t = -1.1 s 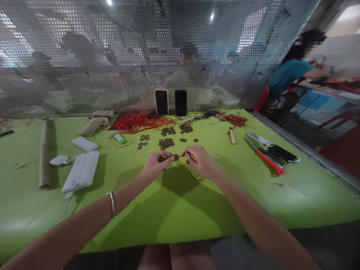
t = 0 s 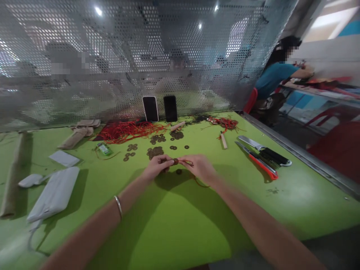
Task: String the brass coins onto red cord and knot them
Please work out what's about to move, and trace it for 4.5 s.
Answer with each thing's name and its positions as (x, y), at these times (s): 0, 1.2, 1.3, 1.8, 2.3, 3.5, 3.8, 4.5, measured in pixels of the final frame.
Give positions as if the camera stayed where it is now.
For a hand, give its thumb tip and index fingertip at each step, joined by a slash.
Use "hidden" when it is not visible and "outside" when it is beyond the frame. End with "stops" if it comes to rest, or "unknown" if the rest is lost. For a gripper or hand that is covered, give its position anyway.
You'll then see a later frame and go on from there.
red cord: (196, 180) (181, 177) (181, 177) (181, 177) (181, 174) (181, 173) (181, 173) (201, 166)
brass coin: (175, 161) (168, 178) (169, 178) (169, 179) hidden hidden hidden (179, 173)
left hand: (176, 162)/(173, 165) (166, 183)/(170, 178) stops
right hand: (180, 164)/(177, 161) (175, 181)/(173, 180) (175, 180)/(173, 181) (176, 181)/(173, 181) (179, 176)/(177, 175) (177, 175)/(177, 174) (177, 176)/(181, 177) (207, 146)/(214, 156)

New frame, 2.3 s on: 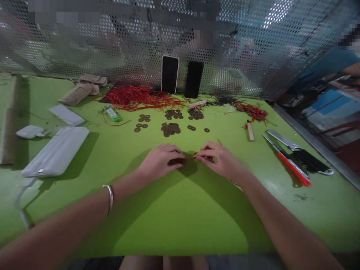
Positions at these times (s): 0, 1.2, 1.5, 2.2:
red cord: (198, 157) (196, 155) (197, 156) (224, 153)
right hand: (198, 159)/(194, 157) (194, 157)/(193, 156) (194, 158)/(197, 160) (245, 131)/(249, 145)

